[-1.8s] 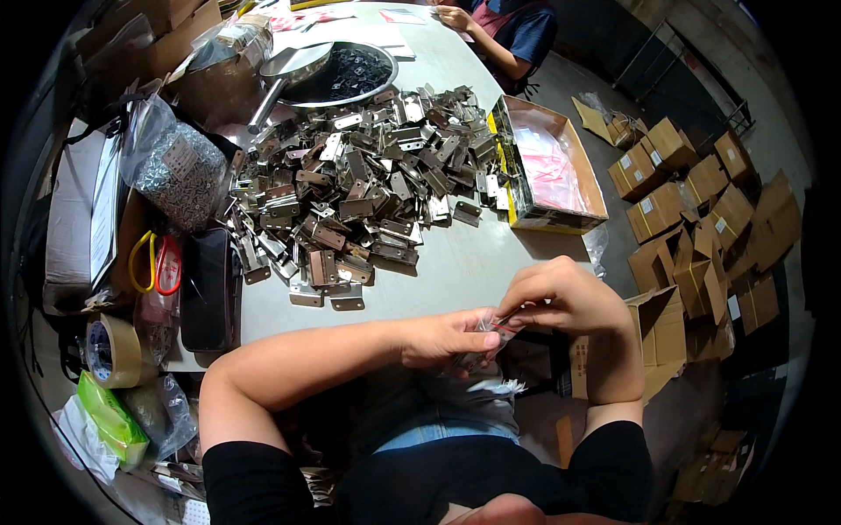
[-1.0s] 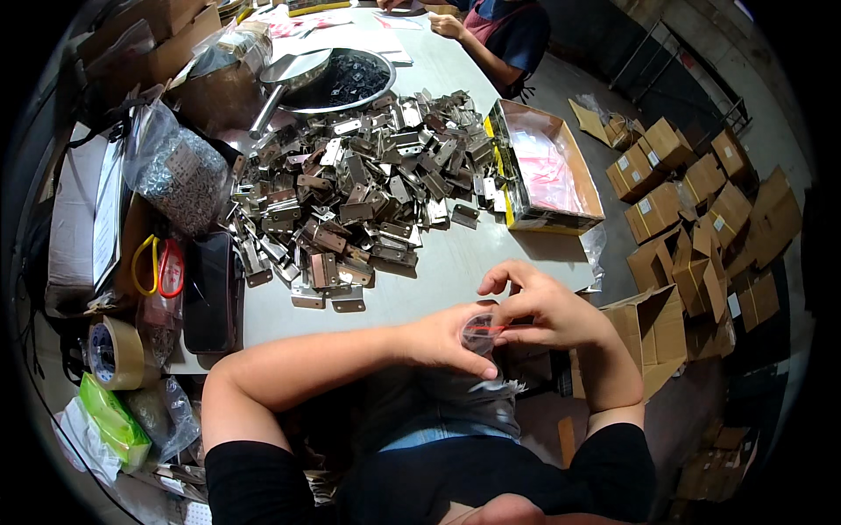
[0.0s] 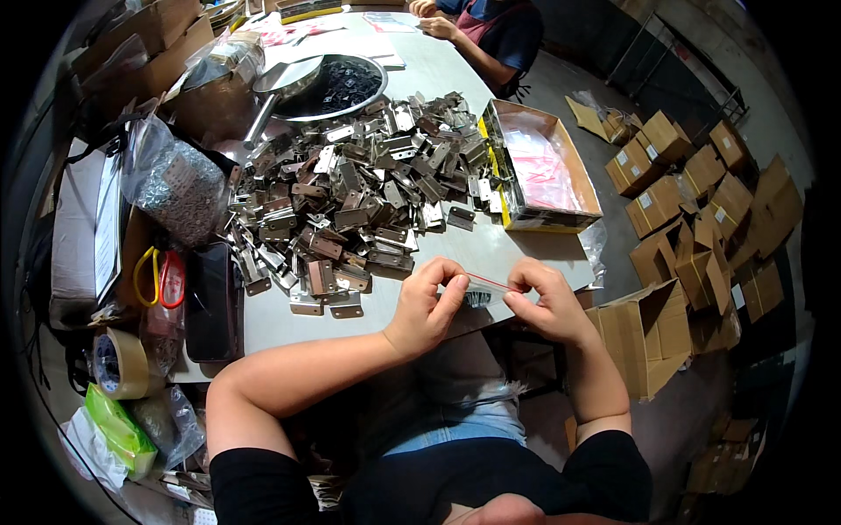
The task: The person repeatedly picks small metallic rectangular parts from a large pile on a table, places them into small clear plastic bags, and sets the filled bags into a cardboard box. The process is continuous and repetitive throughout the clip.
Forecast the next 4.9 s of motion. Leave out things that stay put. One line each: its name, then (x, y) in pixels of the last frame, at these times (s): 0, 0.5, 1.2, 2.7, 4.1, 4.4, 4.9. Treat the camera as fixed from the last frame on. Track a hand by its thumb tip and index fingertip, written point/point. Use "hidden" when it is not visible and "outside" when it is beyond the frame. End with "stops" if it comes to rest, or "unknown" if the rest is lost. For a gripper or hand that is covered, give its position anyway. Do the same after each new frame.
small clear zip bag: (481, 293) (654, 306) hidden hidden hidden hidden hidden
small clear zip bag: hidden hidden (525, 237) (489, 311) (489, 382) (490, 383) (492, 395)
metal bracket: hidden hidden hidden hidden hidden (437, 193) (455, 294)
left hand: (463, 281)/(461, 283) (468, 291)/(465, 287) (479, 309)/(465, 260) (480, 309)/(474, 305) (482, 387)/(500, 366) (483, 387)/(502, 367) (490, 412)/(502, 388)
right hand: (508, 298)/(515, 294) (658, 304)/(661, 308) (541, 245)/(531, 232) (517, 320)/(515, 300) (441, 243)/(450, 238) (445, 201)/(451, 199) (461, 309)/(466, 296)

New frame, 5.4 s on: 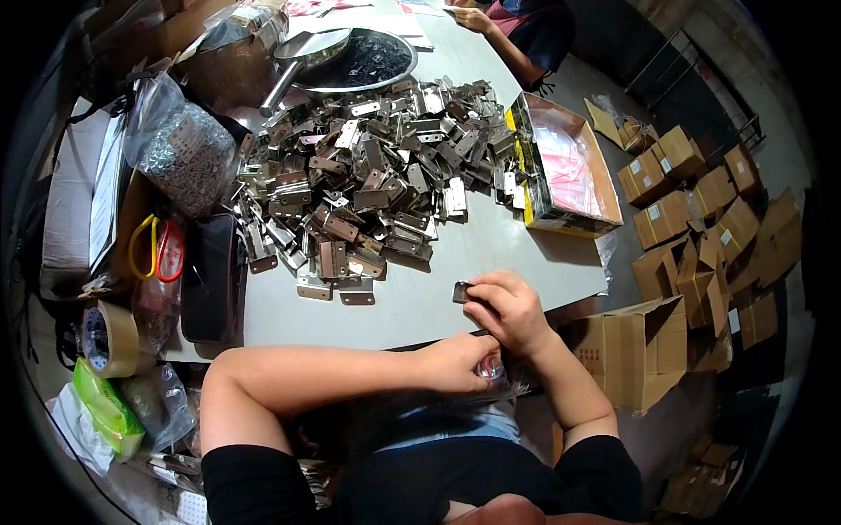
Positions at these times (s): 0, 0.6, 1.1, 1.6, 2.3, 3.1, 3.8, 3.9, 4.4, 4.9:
small clear zip bag: (491, 370) (487, 408) (491, 396) (500, 399) (494, 396) (486, 409) (494, 422) (489, 431) (501, 399) (507, 392)
metal bracket: (463, 293) (478, 275) (482, 265) (488, 264) (487, 264) (479, 269) (486, 275) (487, 273) (450, 306) (450, 306)
left hand: (488, 383)/(490, 361) (489, 419)/(492, 401) (495, 418)/(489, 394) (499, 416)/(493, 391) (496, 415)/(488, 386) (494, 426)/(489, 400) (493, 440)/(498, 416) (490, 445)/(495, 421) (486, 411)/(499, 385) (496, 410)/(507, 382)
right hand: (470, 308)/(476, 293) (487, 289)/(489, 277) (492, 274)/(496, 271) (495, 270)/(505, 270) (498, 261)/(509, 262) (492, 274)/(497, 271) (490, 284)/(496, 280) (489, 285)/(494, 281) (476, 236)/(471, 217) (508, 249)/(507, 240)

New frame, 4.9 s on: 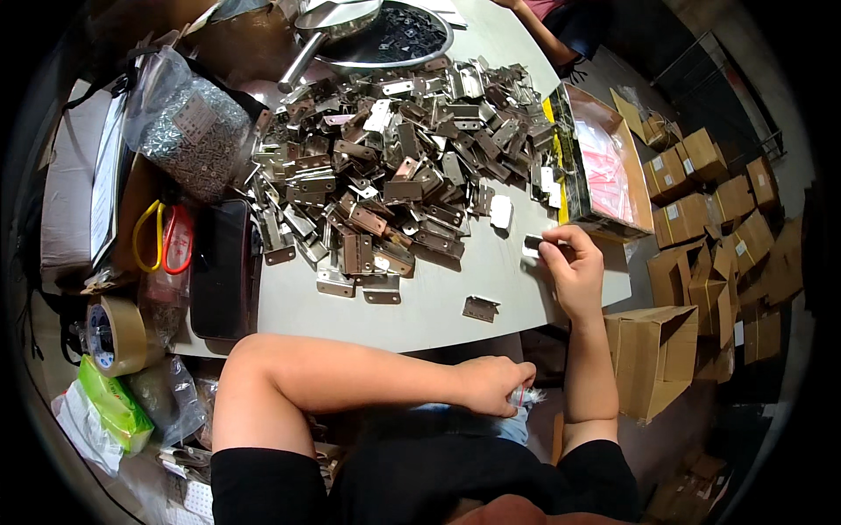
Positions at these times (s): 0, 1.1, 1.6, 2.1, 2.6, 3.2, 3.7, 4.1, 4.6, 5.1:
small clear zip bag: (523, 395) (523, 381) (522, 379) (524, 362) (526, 354) (525, 368) (524, 371) (521, 377) (521, 365) (526, 375)
metal bracket: (480, 308) (526, 374) hidden hidden hidden hidden hidden hidden hidden hidden
metal bracket: (534, 245) (522, 372) hidden hidden hidden hidden hidden hidden hidden hidden
shiny metal bracket: (501, 211) (501, 211) (512, 251) (546, 290) (546, 335) hidden hidden hidden hidden hidden
metal bracket: (482, 199) (482, 199) (482, 199) (482, 199) (482, 199) (493, 202) (506, 265) (509, 276) (545, 343) (536, 373)
metal bracket: hidden hidden hidden hidden hidden hidden (524, 249) (538, 268) (548, 338) (535, 373)
left hand: (510, 412)/(524, 384) (531, 404)/(540, 383) (530, 409)/(537, 389) (539, 390)/(546, 363) (544, 378)/(549, 346) (536, 395)/(546, 366) (532, 398)/(541, 372) (527, 402)/(536, 375) (533, 396)/(543, 365) (533, 408)/(549, 371)
right hand: (540, 249)/(540, 241) (535, 357)/(531, 343) (520, 254)/(521, 240) (550, 284)/(550, 281) (552, 336)/(552, 321) (491, 219)/(498, 199) (526, 271)/(529, 261) (536, 286)/(544, 281) (551, 356)/(556, 346) (541, 389)/(538, 380)

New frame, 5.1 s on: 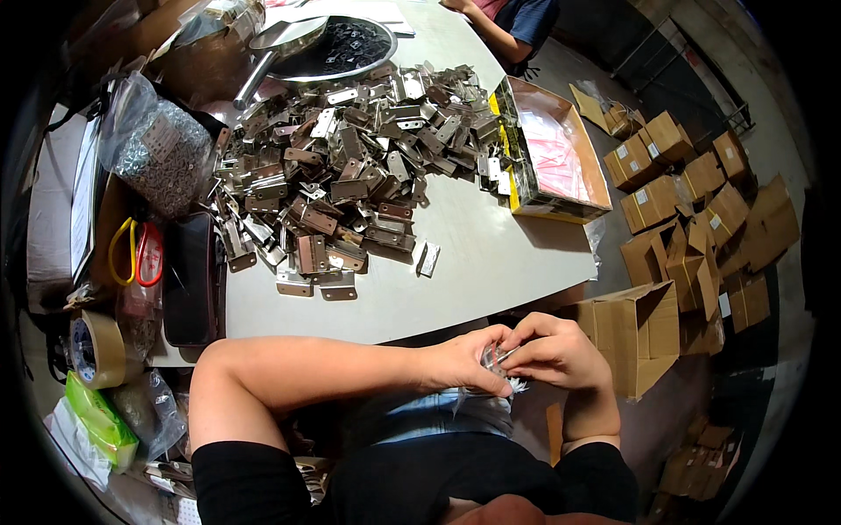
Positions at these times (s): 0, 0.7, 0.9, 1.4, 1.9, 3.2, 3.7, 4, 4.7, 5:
small clear zip bag: (495, 362) (500, 375) (496, 370) (493, 374) (495, 371) (489, 355) (495, 337) (497, 282) stops
metal bracket: (427, 259) (427, 259) (427, 259) (427, 259) (421, 261) (496, 352) hidden hidden hidden hidden
metal bracket: hidden (413, 210) (437, 212) (446, 246) (430, 254) (495, 352) hidden hidden hidden hidden
left hand: (507, 394)/(520, 356) (505, 404)/(517, 371) (509, 399)/(514, 367) (509, 400)/(510, 372) (509, 395)/(510, 369) (508, 384)/(509, 343) (521, 364)/(523, 308) (500, 301)/(502, 262) (490, 272)/(488, 272) (482, 269)/(477, 271)
right hand: (511, 373)/(506, 363) (415, 218)/(412, 207) (450, 215)/(452, 206) (457, 255)/(458, 239) (438, 265)/(438, 259) (515, 355)/(509, 344) (506, 357)/(507, 346) (511, 306)/(516, 294) (503, 280)/(511, 267) (520, 290)/(529, 285)

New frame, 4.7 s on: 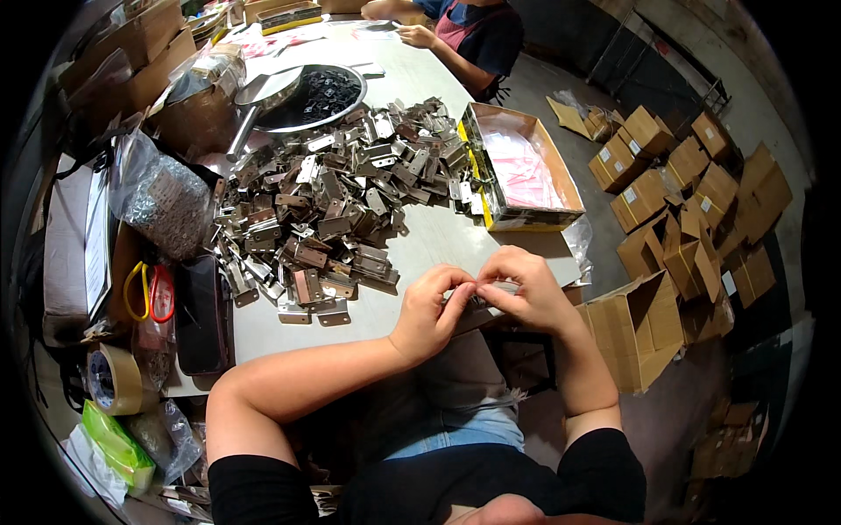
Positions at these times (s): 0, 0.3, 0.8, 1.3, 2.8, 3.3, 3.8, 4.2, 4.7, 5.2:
small clear zip bag: (478, 299) (479, 296) (645, 294) hidden hidden hidden hidden hidden hidden hidden
small clear zip bag: hidden hidden hidden (518, 193) (509, 365) (495, 383) (503, 366) (482, 354) (485, 374) (482, 365)
metal bracket: hidden hidden hidden hidden hidden (448, 270) (480, 289) stops
metal bracket: hidden hidden hidden hidden hidden (454, 264) (490, 264) (487, 263) (490, 260) (479, 282)
left hand: (469, 285)/(468, 286) (463, 284)/(459, 287) (468, 291)/(464, 285) (475, 295)/(468, 283) (486, 373)/(493, 361) (491, 392)/(491, 383) (500, 373)/(497, 364) (494, 368)/(494, 344) (494, 393)/(490, 371) (493, 384)/(488, 363)
right hand: (482, 291)/(488, 279) (500, 298)/(508, 293) (646, 291)/(650, 296) (523, 191)/(534, 196) (440, 273)/(430, 253) (434, 278)/(452, 255) (504, 247)/(507, 245) (492, 391)/(493, 361) (501, 271)/(504, 265) (480, 300)/(488, 292)

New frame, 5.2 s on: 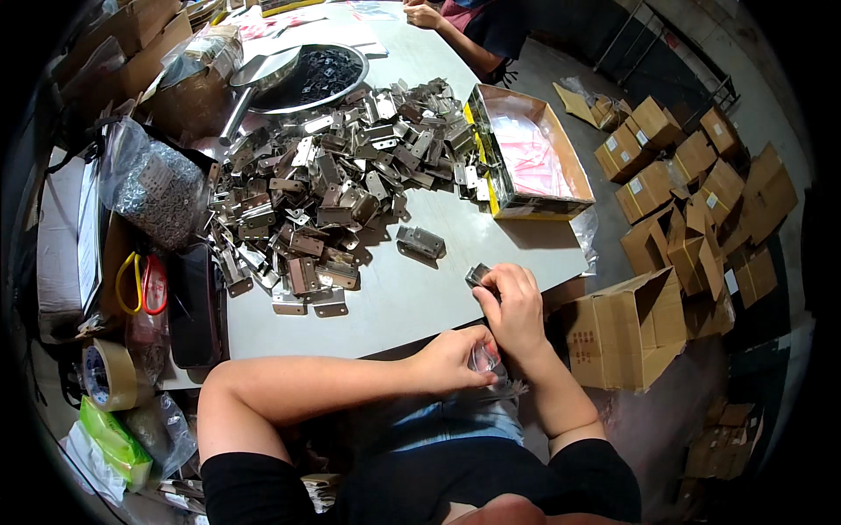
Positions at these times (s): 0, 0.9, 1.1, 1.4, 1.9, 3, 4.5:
metal bracket: (477, 278) (485, 356) hidden hidden hidden hidden hidden
metal bracket: (482, 273) (485, 356) hidden hidden hidden hidden hidden
metal bracket: (424, 241) (424, 241) (424, 241) (425, 247) (483, 250) (501, 249) (479, 347)
left hand: (494, 379)/(489, 357) (498, 384)/(500, 366) (500, 385)/(504, 364) (498, 392)/(506, 367) (497, 391)/(504, 368) (497, 390)/(504, 367) (501, 374)/(508, 353)
right hand: (483, 291)/(491, 284) (494, 359)/(491, 344) (484, 290)/(464, 275) (447, 252)/(406, 235) (494, 250)/(494, 241) (525, 245)/(522, 231) (492, 348)/(484, 334)

